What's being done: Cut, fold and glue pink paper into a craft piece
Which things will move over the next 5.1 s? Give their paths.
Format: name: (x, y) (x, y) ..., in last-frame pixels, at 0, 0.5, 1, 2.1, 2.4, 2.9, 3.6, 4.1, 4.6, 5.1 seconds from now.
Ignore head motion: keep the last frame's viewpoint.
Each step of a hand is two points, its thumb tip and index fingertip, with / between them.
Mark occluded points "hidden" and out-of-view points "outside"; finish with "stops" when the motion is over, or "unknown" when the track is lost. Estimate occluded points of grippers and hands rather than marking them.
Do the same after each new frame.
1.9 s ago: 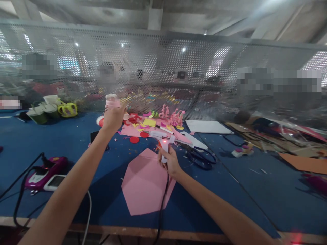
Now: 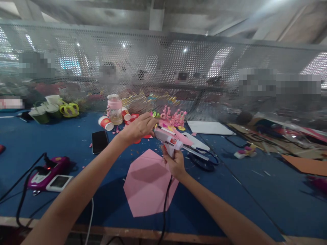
white hot glue gun: (170, 140) (179, 135) (171, 137) (171, 139) (171, 138) (175, 136) (174, 137) (170, 141) (157, 147) (167, 136)
left hand: (158, 133)/(157, 126) (148, 121)/(147, 121) unknown
right hand: (160, 149)/(163, 149) (171, 142)/(174, 142) (167, 144)/(167, 148) (165, 147)/(167, 147) (168, 148)/(168, 148) (165, 143)/(166, 144) (165, 145)/(165, 144) (164, 149)/(165, 155) (161, 154)/(159, 142) (174, 146)/(170, 139)

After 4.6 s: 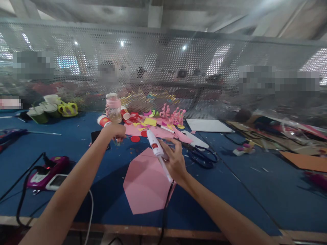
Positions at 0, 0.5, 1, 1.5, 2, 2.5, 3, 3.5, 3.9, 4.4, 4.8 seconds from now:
white hot glue gun: (156, 145) (166, 134) (167, 135) (167, 139) (170, 139) (171, 141) (168, 142) (167, 143) (167, 142) (161, 142) (159, 140)
left hand: (125, 139)/(121, 142) (157, 143)/(153, 153) (149, 145)/(150, 147) (152, 144)/(151, 148) (153, 140)/(154, 143) (152, 140)/(154, 142) (151, 142)/(153, 143) (153, 146)/(152, 144) (150, 143)/(151, 144) (142, 146)/(143, 149) (146, 154)/(146, 159)
right hand: (160, 152)/(158, 141) (173, 145)/(169, 138) (164, 143)/(170, 140) (159, 146)/(164, 145) (163, 143)/(166, 144) (162, 147)/(166, 146) (161, 148)/(164, 149) (159, 149)/(163, 152) (160, 149)/(162, 153) (156, 150)/(161, 147) (159, 150)/(160, 141)

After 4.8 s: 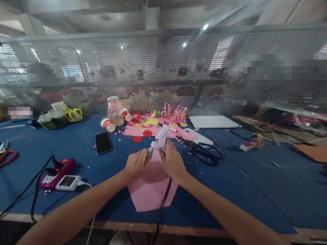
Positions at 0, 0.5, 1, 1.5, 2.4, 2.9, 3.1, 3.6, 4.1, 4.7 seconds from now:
white hot glue gun: (160, 139) (160, 140) (157, 143) (158, 142) (173, 140) stops
left hand: (147, 154)/(148, 159) (155, 161)/(151, 163) (151, 163)/(152, 166) (162, 170)/(157, 163) (151, 159)/(149, 163) stops
right hand: (160, 149)/(162, 140) (163, 148)/(164, 144) (162, 150)/(161, 147) (159, 149)/(160, 147) (164, 144)/(172, 151) (164, 147)/(173, 152) (165, 147)/(173, 153) (167, 144)/(171, 152) (167, 143)/(171, 152) (164, 146)/(169, 153)

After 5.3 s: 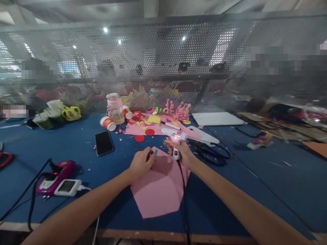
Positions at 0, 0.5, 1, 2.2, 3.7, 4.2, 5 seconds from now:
white hot glue gun: (176, 140) (167, 141) (131, 126) (127, 133) (125, 135) stops
pink polygon paper sheet: (159, 184) (158, 186) (158, 182) (157, 182) (160, 163) (160, 163) (151, 172)
left hand: (155, 154)/(154, 158) (153, 157)/(154, 151) (123, 138)/(125, 134) (128, 139)/(129, 136) (145, 142)/(142, 144) (146, 144)/(143, 146) (140, 146)/(141, 150)
right hand: (168, 143)/(167, 145) (157, 153)/(156, 146) (157, 157)/(158, 147) (159, 157)/(164, 152) (166, 144)/(171, 139) (189, 132)/(186, 134) (159, 169)/(156, 142)

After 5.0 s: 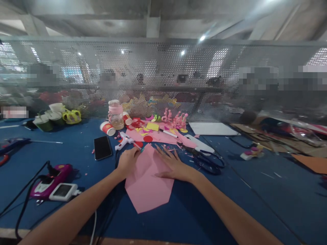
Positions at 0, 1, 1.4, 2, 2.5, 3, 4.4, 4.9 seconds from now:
pink polygon paper sheet: (149, 178) (157, 180) stops
thin pink paper strip: hidden hidden hidden hidden hidden hidden (153, 149) (166, 151)
left hand: (138, 151)/(139, 156) (134, 148)/(133, 148) (142, 157)/(141, 157) (145, 161)/(141, 154) (146, 163)/(145, 163) (145, 161)/(142, 162) (147, 155)/(149, 150) (125, 135)/(124, 133)
right hand: (156, 176)/(155, 148) (160, 164)/(163, 141) (159, 164)/(163, 142) (163, 157)/(163, 143) (166, 149)/(165, 149) unknown

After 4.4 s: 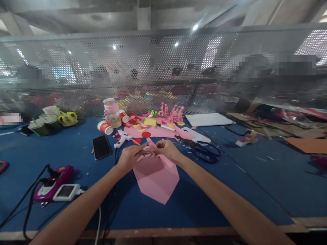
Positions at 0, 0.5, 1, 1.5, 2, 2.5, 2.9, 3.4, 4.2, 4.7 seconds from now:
thin pink paper strip: (151, 144) (163, 145) (162, 150) (143, 146) (142, 132) (145, 148) (142, 149) (145, 143) (144, 148) (151, 149)
left hand: (145, 151)/(147, 146) (122, 133)/(122, 131) (147, 151)/(145, 136) (132, 142)/(136, 137) (136, 140)/(136, 142) (148, 150)/(144, 150) (144, 150)/(144, 153) (137, 145)/(142, 145) (142, 143)/(138, 149) (150, 154)/(148, 156)
right hand: (149, 151)/(155, 152) (164, 146)/(166, 151) (154, 144)/(156, 151) (153, 150)/(155, 159) (162, 136)/(154, 134) (162, 134)/(154, 137) (162, 133)/(163, 136) (163, 137)/(160, 139) (159, 148)/(160, 155) (153, 147)/(151, 151)

